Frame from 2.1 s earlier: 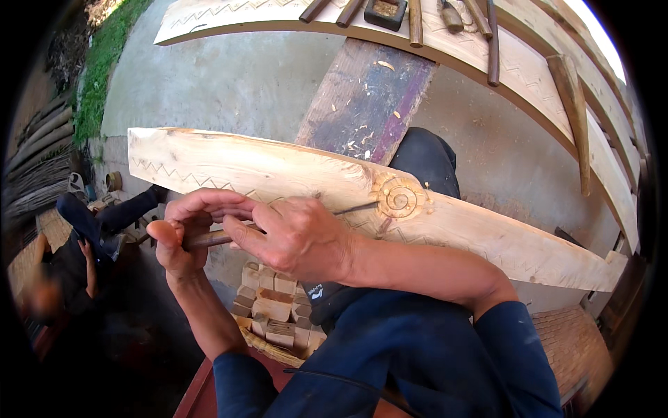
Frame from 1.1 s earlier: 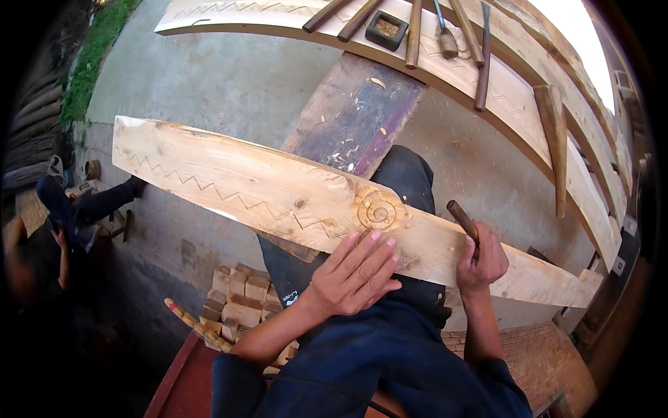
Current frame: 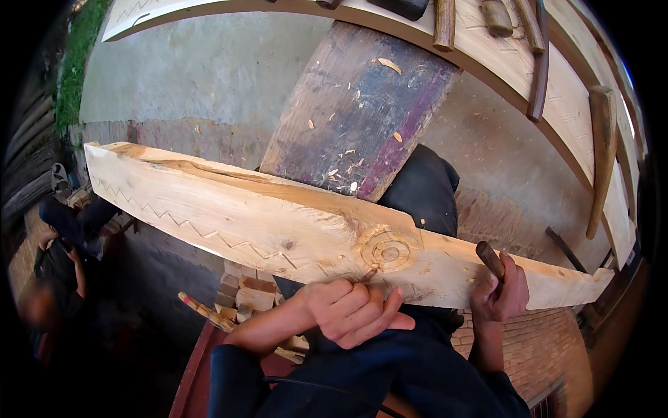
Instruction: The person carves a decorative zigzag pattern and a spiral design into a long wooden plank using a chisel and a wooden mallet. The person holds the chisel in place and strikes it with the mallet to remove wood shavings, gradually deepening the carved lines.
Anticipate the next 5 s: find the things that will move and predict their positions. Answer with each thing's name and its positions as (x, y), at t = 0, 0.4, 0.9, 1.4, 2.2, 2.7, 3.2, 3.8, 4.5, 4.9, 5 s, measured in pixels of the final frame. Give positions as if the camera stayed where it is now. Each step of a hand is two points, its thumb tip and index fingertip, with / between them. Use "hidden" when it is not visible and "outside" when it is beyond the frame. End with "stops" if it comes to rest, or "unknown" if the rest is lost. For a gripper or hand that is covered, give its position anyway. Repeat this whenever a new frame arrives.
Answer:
wooden-handled carving chisel: (497, 269) (499, 264) (592, 312) hidden (274, 363) (257, 312) (231, 281) (232, 283) (230, 271) (229, 260) (231, 260)
left hand: (408, 314)/(397, 290) (412, 308)/(396, 283) (385, 309)/(373, 306) (386, 312)/(375, 305) (363, 361)/(349, 304) (344, 369)/(315, 275) (313, 360)/(309, 234) (314, 359)/(309, 232) (317, 344)/(312, 232) (322, 339)/(310, 230) (324, 335)/(311, 229)
right hand: (493, 267)/(506, 249) (496, 267)/(508, 247) (581, 306)/(595, 282) unknown

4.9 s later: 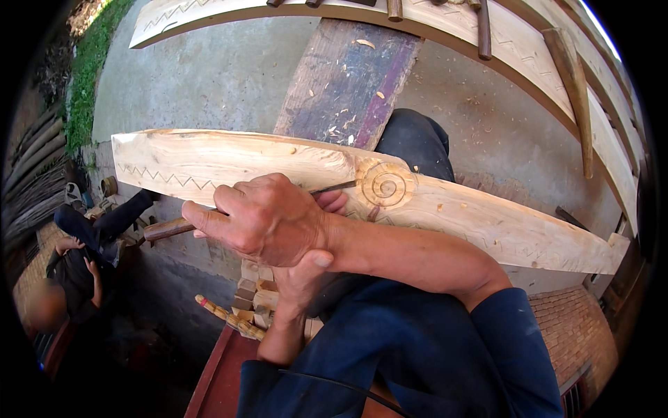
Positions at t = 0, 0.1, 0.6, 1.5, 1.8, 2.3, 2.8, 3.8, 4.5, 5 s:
wooden-handled carving chisel: (245, 208) (247, 206) (250, 232) (249, 237) (253, 235) (254, 230) (254, 230) (256, 227) (263, 240) (259, 237)
left hand: (330, 259)/(318, 186) (332, 255)/(318, 185) (328, 284)/(305, 191) (330, 285)/(304, 193) (335, 266)/(308, 192) (340, 254)/(319, 190) (95, 306)/(130, 208) (104, 278)/(183, 184) (156, 308)/(225, 228) (150, 287)/(224, 219)
right hand: (216, 233)/(204, 208) (217, 228)/(212, 205) (221, 263)/(199, 235) (217, 270)/(209, 244) (222, 266)/(209, 241) (226, 258)/(211, 235) (223, 257)/(215, 237) (229, 248)/(219, 234) (235, 263)/(221, 253) (227, 263)/(216, 247)

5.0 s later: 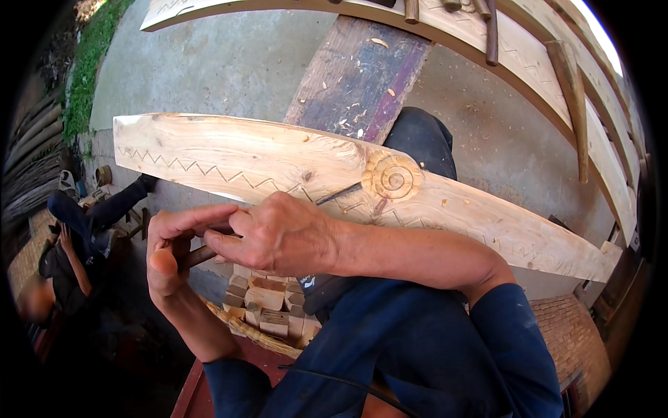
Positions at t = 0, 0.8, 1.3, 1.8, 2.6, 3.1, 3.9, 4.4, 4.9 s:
wooden-handled carving chisel: (265, 225) (263, 216) (262, 223) (271, 222) (272, 232) (271, 228) (287, 254) (287, 252) (293, 243)
left hand: (151, 270)/(228, 206) (97, 270)/(198, 179) (96, 286)/(185, 183) (134, 269)/(215, 186) (134, 297)/(224, 231) (146, 292)/(223, 214) (179, 331)/(250, 249) (185, 327)/(247, 245) (196, 298)/(249, 235)
right hand: (229, 252)/(219, 234) (237, 234)/(213, 218) (237, 242)/(219, 226) (241, 244)/(233, 229) (239, 255)/(225, 240) (239, 253)/(222, 237) (266, 281)/(253, 268) (267, 278)/(255, 267) (257, 285)/(266, 267)

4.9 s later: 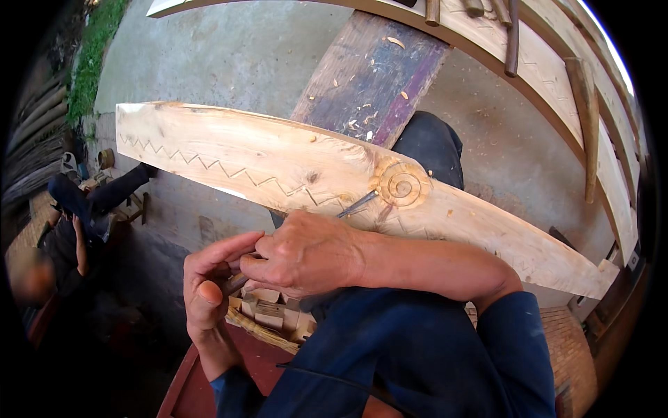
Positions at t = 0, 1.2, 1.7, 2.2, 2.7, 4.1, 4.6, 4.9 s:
wooden-handled carving chisel: (293, 245) (285, 254) (281, 253) (278, 248) (284, 228) (274, 240) (287, 223) (280, 232)
left hand: (194, 300)/(249, 232) (193, 344)/(242, 250) (190, 363)/(237, 254) (187, 336)/(234, 240) (189, 269)/(240, 217) (172, 315)/(232, 236) (180, 266)/(239, 215) (144, 267)/(235, 209)
right hand: (255, 283)/(265, 266) (263, 281)/(251, 268) (257, 282)/(245, 271) (251, 275)/(248, 263) (251, 255)/(243, 240) (243, 270)/(239, 252) (247, 250)/(239, 231) (252, 253)/(244, 237)

